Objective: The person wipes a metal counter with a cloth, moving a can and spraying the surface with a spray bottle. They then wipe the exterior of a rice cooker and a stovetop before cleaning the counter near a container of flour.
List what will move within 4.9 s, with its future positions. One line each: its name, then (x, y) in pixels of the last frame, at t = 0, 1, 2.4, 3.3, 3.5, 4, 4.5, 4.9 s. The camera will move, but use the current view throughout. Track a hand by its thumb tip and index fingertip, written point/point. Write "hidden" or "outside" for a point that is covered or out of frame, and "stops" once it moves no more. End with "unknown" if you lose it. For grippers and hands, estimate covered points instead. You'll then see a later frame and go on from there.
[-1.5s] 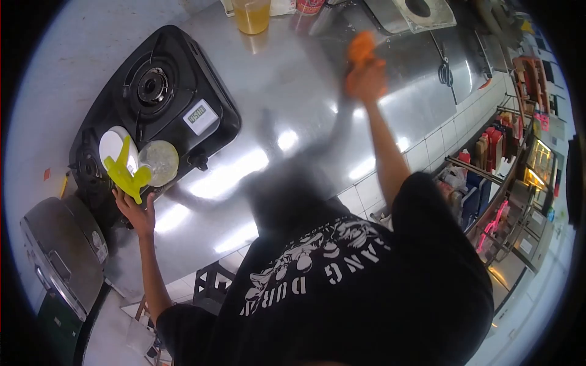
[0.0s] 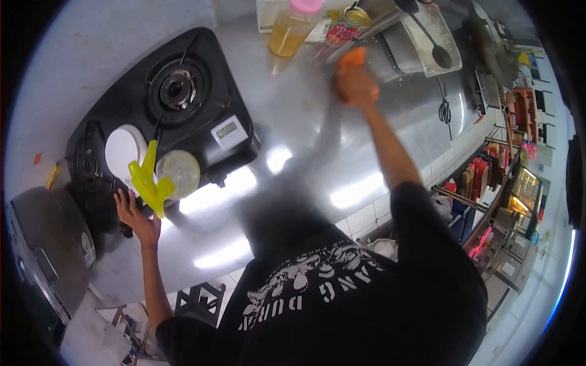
orange cleaning cloth: (353, 70) (312, 73) (378, 222) (377, 182) (377, 175) (419, 150) (428, 146) (360, 163)
left hand: (153, 203)/(130, 190) (159, 204)/(130, 192) (158, 204)/(130, 192) (377, 205)/(381, 186) (378, 195)/(385, 181) (415, 169)/(419, 164) (428, 164)/(429, 159) (364, 176)/(367, 169)
right hand: (339, 75)/(345, 76) (299, 82)/(303, 81) (376, 224)/(377, 221) (404, 202)/(401, 196) (415, 216)/(411, 213) (394, 240)/(389, 238) (398, 231)/(392, 230) (382, 224)/(377, 225)

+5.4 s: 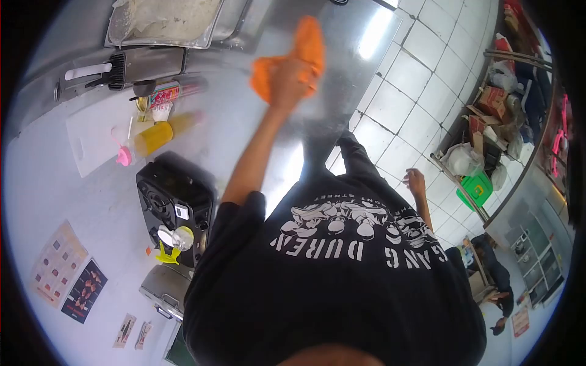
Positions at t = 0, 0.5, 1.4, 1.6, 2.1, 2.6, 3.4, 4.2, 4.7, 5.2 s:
orange cleaning cloth: (293, 62) (268, 53) (273, 58) (302, 75) (309, 81) (218, 72) (233, 71) (235, 96) (215, 92) (231, 100)
left hand: (313, 73)/(307, 69) (293, 51)/(284, 49) (309, 57)/(300, 55) (325, 77)/(319, 73) (336, 83)/(330, 80) (221, 44)/(213, 52) (232, 44)/(226, 53) (232, 77)/(226, 81) (198, 67)/(195, 75) (224, 77)/(219, 83)
right hand: (410, 170)/(406, 169) (409, 166)/(403, 164) (410, 171)/(405, 169) (406, 170)/(401, 170) (403, 170)/(399, 170) (414, 163)/(408, 162) (415, 172)/(411, 171) (411, 168)/(407, 167) (413, 181)/(411, 180) (411, 178)/(407, 177)

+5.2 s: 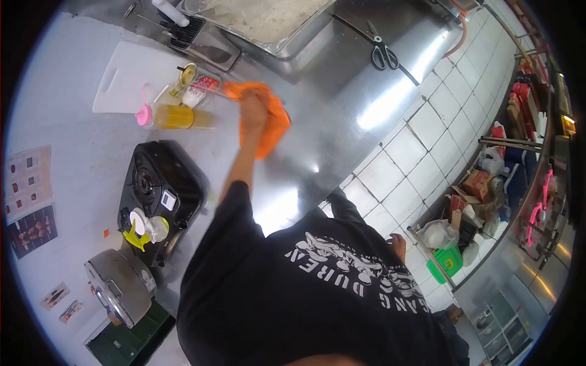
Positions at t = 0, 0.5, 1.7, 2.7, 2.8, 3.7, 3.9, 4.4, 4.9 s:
orange cleaning cloth: (263, 114) (368, 198) (430, 270) (266, 162) (262, 130) (262, 104) (260, 103) (273, 107) (284, 158)
left hand: (267, 92)/(259, 95) (370, 187)/(369, 188) (308, 230)/(308, 220) (255, 190)/(245, 182) (252, 200)/(241, 194) (283, 228)/(243, 240) (285, 228)/(247, 241) stops
right hand: (393, 235)/(390, 233) (395, 224)/(399, 215) (451, 262)/(454, 260) (269, 163)/(263, 140) (258, 139)/(253, 117) (265, 115)/(255, 110) (261, 110)/(252, 103) (268, 121)/(261, 108) (288, 162)/(275, 148)

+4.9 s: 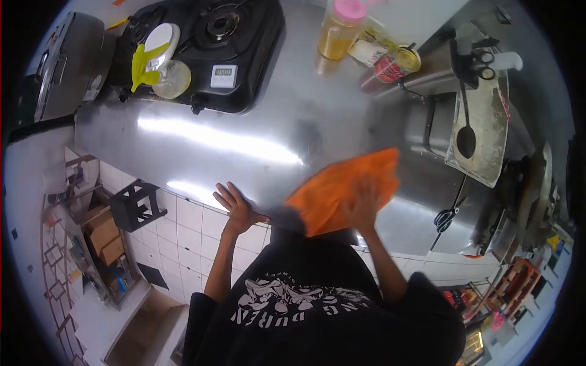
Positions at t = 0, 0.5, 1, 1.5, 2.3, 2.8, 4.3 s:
orange cleaning cloth: (344, 190) (293, 172) (281, 129) (277, 125) (271, 198) (137, 146) (78, 156)
left hand: (267, 220)/(227, 186) (268, 218)/(229, 186) (268, 219)/(228, 186) (266, 220)/(229, 182) (228, 230)/(215, 213) (194, 254)/(194, 256) (71, 156)/(74, 146)
right hand: (341, 195)/(349, 176) (270, 184)/(271, 158) (257, 142)/(260, 123) (261, 140)/(262, 117) (254, 201)/(260, 183) (128, 150)/(129, 132) (80, 148)/(84, 142)

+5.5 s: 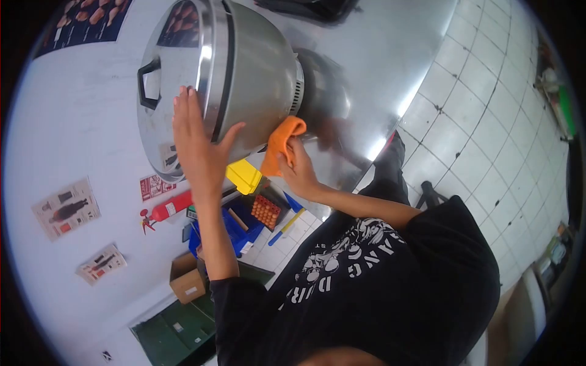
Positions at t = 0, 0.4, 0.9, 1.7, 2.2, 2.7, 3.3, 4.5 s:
orange cleaning cloth: (282, 145) (297, 74) (298, 61) (272, 31) (269, 130) (283, 62) (262, 16) (314, 24)
left hand: (240, 126)/(191, 90) (230, 136)/(189, 93) (227, 135)/(188, 93) (229, 131)/(191, 88) (230, 127)/(191, 85) (228, 125)/(190, 83) (229, 133)/(185, 89) (229, 131)/(183, 89)
right hand: (278, 157)/(280, 140) (297, 71)/(304, 62) (292, 39)/(294, 38) (254, 4)/outside (268, 121)/(275, 102) (270, 54)/(271, 42) (246, 1)/(247, 6) (300, 35)/(298, 31)

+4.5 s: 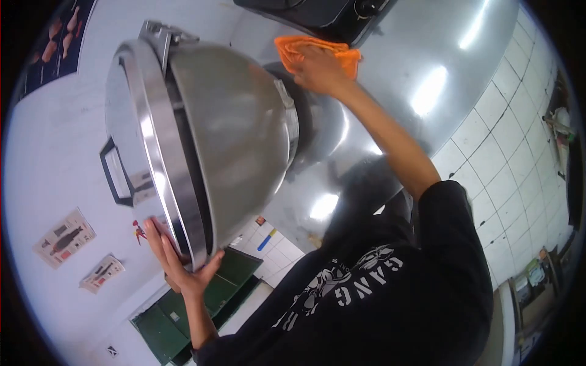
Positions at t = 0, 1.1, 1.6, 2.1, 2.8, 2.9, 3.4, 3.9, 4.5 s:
orange cleaning cloth: (318, 57) (437, 266) (436, 310) (301, 297) (296, 213) (301, 211) (365, 173) (437, 28) hidden
left hand: (220, 250)/(162, 234) (213, 256)/(165, 255) (204, 269)/(170, 270) (318, 288)/(312, 279) (285, 206)/(264, 207) (291, 205)/(268, 205) (366, 158)/(333, 150) (442, 9)/outside unknown
right hand: (299, 73)/(296, 64) (461, 286)/(459, 280) (464, 316)/(459, 311) (306, 320)/(300, 321) (410, 267)/(410, 258) (427, 262)/(426, 252) (499, 226)/(496, 218) (519, 179)/(515, 172) (556, 156)/(553, 151)

